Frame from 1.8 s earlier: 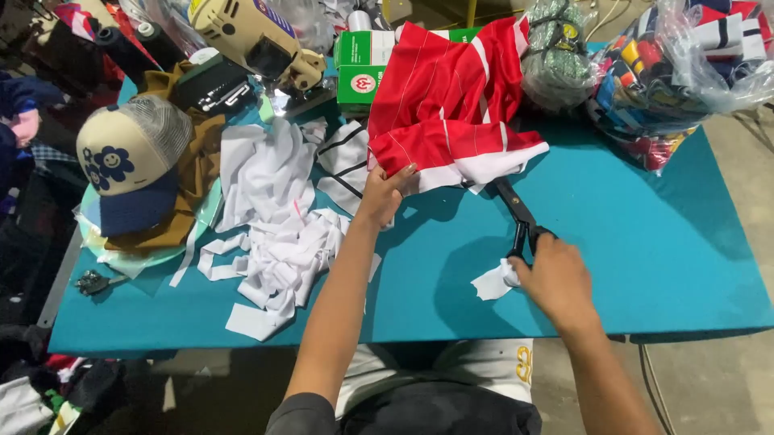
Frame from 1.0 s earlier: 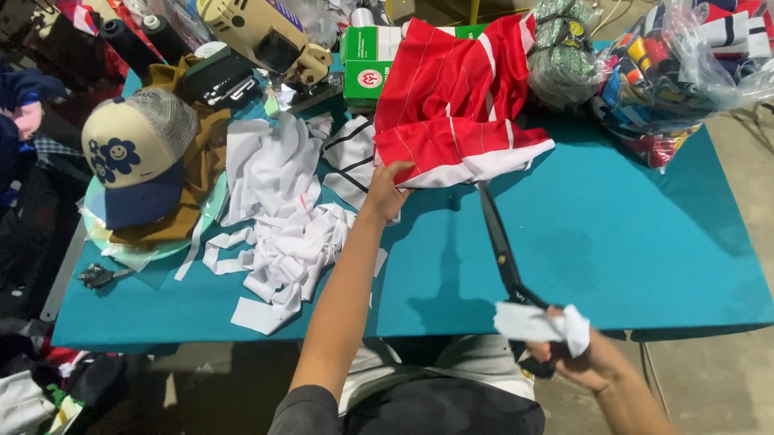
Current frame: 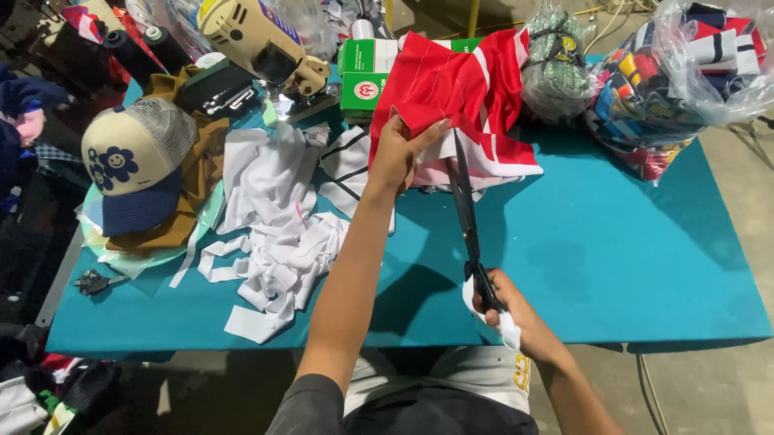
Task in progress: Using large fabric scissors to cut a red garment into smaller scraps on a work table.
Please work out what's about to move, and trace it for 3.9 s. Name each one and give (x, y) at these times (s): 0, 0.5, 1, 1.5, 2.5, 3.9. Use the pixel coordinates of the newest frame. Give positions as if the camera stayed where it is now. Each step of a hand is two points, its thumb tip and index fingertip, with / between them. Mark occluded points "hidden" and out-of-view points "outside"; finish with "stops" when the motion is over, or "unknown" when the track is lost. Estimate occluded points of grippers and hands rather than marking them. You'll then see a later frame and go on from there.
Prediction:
large black fabric scissors: (470, 236) (457, 204) (455, 196) stops
left hand: (442, 126)/(435, 105) (442, 133)/(419, 100) (445, 153)/(423, 103) (440, 157)/(422, 105) (444, 165)/(422, 102) (439, 170)/(425, 105)
right hand: (482, 308)/(474, 294) (463, 273)/(451, 263) (457, 266)/(454, 268) (462, 267)/(460, 257) (459, 266)/(459, 253) (451, 265)/(460, 257)

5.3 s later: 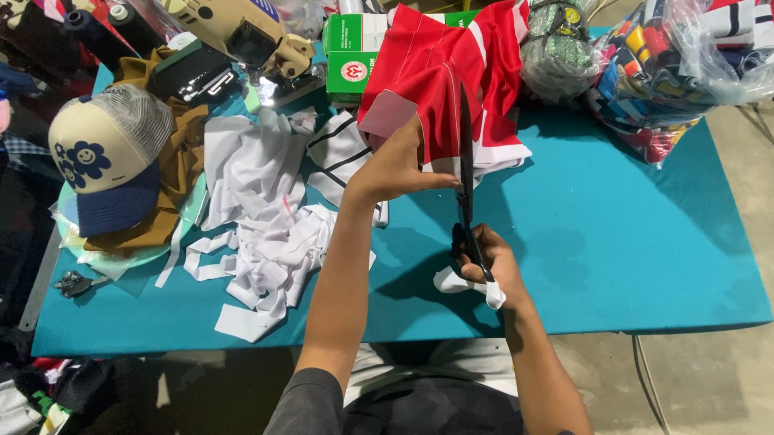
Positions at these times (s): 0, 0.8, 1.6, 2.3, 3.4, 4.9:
large black fabric scissors: (467, 193) (465, 193) (473, 194) (471, 194) (484, 244) (465, 295)
red garment with white stripes: (445, 87) (447, 87) (447, 88) (448, 88) (453, 84) (450, 111)
left hand: (457, 183)/(445, 103) (454, 182)/(445, 102) (459, 192)/(458, 110) (455, 192)/(457, 116) (409, 117)/(405, 88) (436, 167)/(435, 154)
right hand: (457, 267)/(463, 249) (453, 260)/(463, 255) (460, 272)/(463, 250) (455, 259)/(467, 256) (529, 298)/(472, 293) (492, 372)/(471, 363)

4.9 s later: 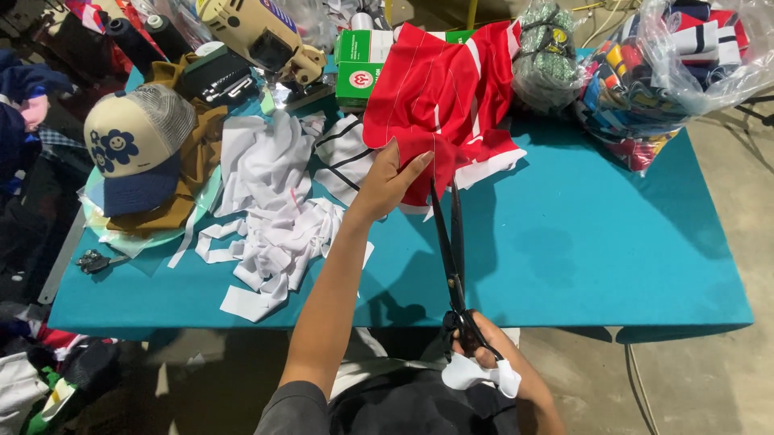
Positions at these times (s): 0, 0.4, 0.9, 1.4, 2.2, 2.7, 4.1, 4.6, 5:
large black fabric scissors: (453, 278) (450, 271) (452, 237) (454, 186) (457, 185) (461, 186) stops
red garment with white stripes: (443, 109) (440, 111) (439, 107) (441, 93) (443, 91) stops
left hand: (429, 158)/(429, 148) (436, 175)/(424, 158) (438, 176)/(427, 127) (440, 152)/(432, 90) (448, 169)/(445, 99) (450, 179)/(449, 98) (456, 181)/(458, 108) stops
right hand: (474, 345)/(457, 343) (459, 337)/(448, 333) (457, 309)/(452, 302) (448, 265)/(446, 241) (446, 254)/(453, 241) (449, 256)/(455, 239) (448, 256)/(458, 244) (447, 253)/(461, 247) (443, 250)/(457, 246)

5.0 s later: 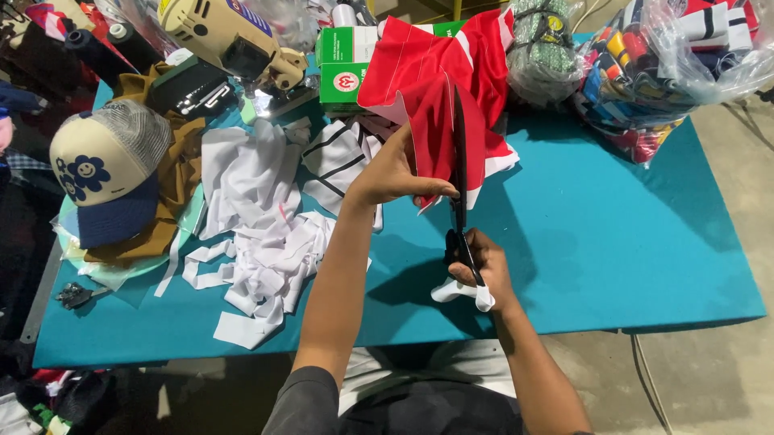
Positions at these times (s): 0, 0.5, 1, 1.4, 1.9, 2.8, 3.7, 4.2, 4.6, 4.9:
large black fabric scissors: (460, 197) (454, 200) (470, 246) (459, 254) (462, 262) (447, 283) (443, 276) (441, 248) (440, 205) (442, 187)
red garment with white stripes: (439, 99) (434, 98) (437, 95) (437, 100) (435, 116) (426, 113) (430, 115) (429, 114) (429, 112) (433, 102)
left hand: (451, 192)/(450, 120) (447, 186)/(443, 117) (405, 114)/(404, 131) (416, 104)/(409, 101) (380, 124)/(389, 136) (401, 143)/(406, 147) (418, 169)/(409, 140) (423, 174)/(412, 161) (424, 149)/(415, 131) (422, 125)/(412, 112)
right hand: (442, 263)/(455, 257) (454, 276)/(451, 260) (505, 300)/(459, 291) (496, 315)/(455, 301) (504, 316)/(458, 321) (477, 360)/(446, 338) (462, 355)/(445, 334) (449, 329)/(446, 311) (441, 294)/(445, 269) (443, 271)/(443, 247)

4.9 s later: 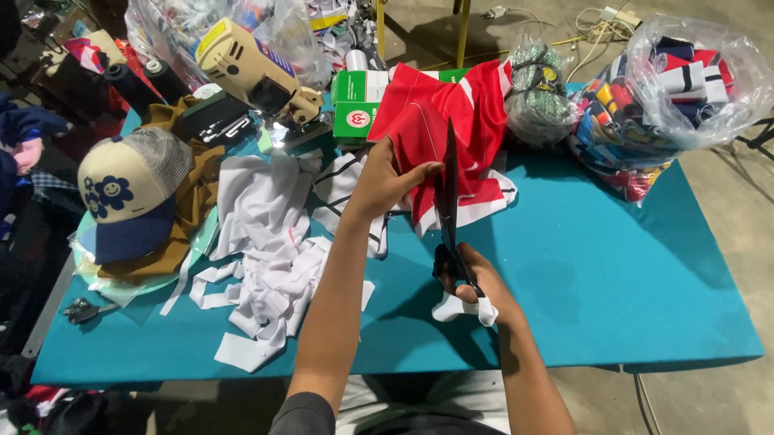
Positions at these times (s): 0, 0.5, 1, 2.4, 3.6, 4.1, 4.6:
large black fabric scissors: (449, 215) (442, 220) (447, 219) (449, 218) (449, 217) (465, 215) (466, 215)
red garment with white stripes: (443, 138) (441, 132) (443, 135) (448, 133) (449, 130) (454, 128) (456, 128)
left hand: (433, 157)/(424, 146) (421, 127)/(423, 131) (441, 142)/(438, 143) (426, 133)/(435, 150) (425, 128)/(436, 142) (455, 153)/(465, 152) (448, 155)/(459, 126)
right hand: (450, 295)/(449, 273) (454, 290)/(449, 279) (451, 288)/(452, 277) (446, 286)/(452, 291) (442, 278)/(452, 282) (459, 292)/(452, 271) (459, 285)/(452, 272)

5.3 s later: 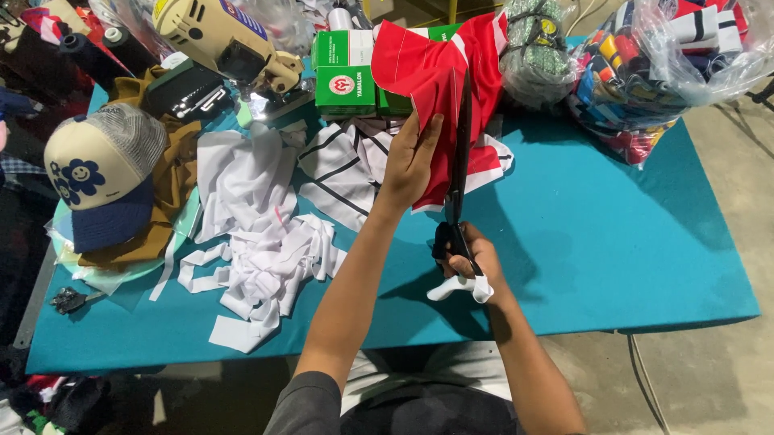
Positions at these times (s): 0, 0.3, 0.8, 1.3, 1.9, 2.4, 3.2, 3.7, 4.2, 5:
large black fabric scissors: (458, 190) (459, 190) (459, 190) (460, 189) (460, 188) (463, 248) (467, 251) (485, 280) (460, 300) (442, 240)
red garment with white stripes: (443, 97) (443, 97) (443, 96) (443, 95) (442, 95) (433, 103) (414, 21) (408, 123) (410, 128) (404, 123)
left hand: (433, 120)/(445, 90) (432, 121)/(447, 90) (432, 124)/(446, 94) (432, 119)/(449, 92) (431, 121)/(445, 93) (378, 104)/(379, 95) outside (421, 148)/(408, 175) (418, 167)/(422, 179) (416, 147)/(400, 188)
right hand: (445, 258)/(447, 249) (444, 258)/(443, 250) (446, 261)/(446, 252) (446, 255)/(449, 251) (440, 257)/(449, 254) (495, 314)/(463, 305) (494, 315)/(468, 309) (522, 356)/(474, 328) (488, 374)/(465, 362) (436, 321)/(444, 303)

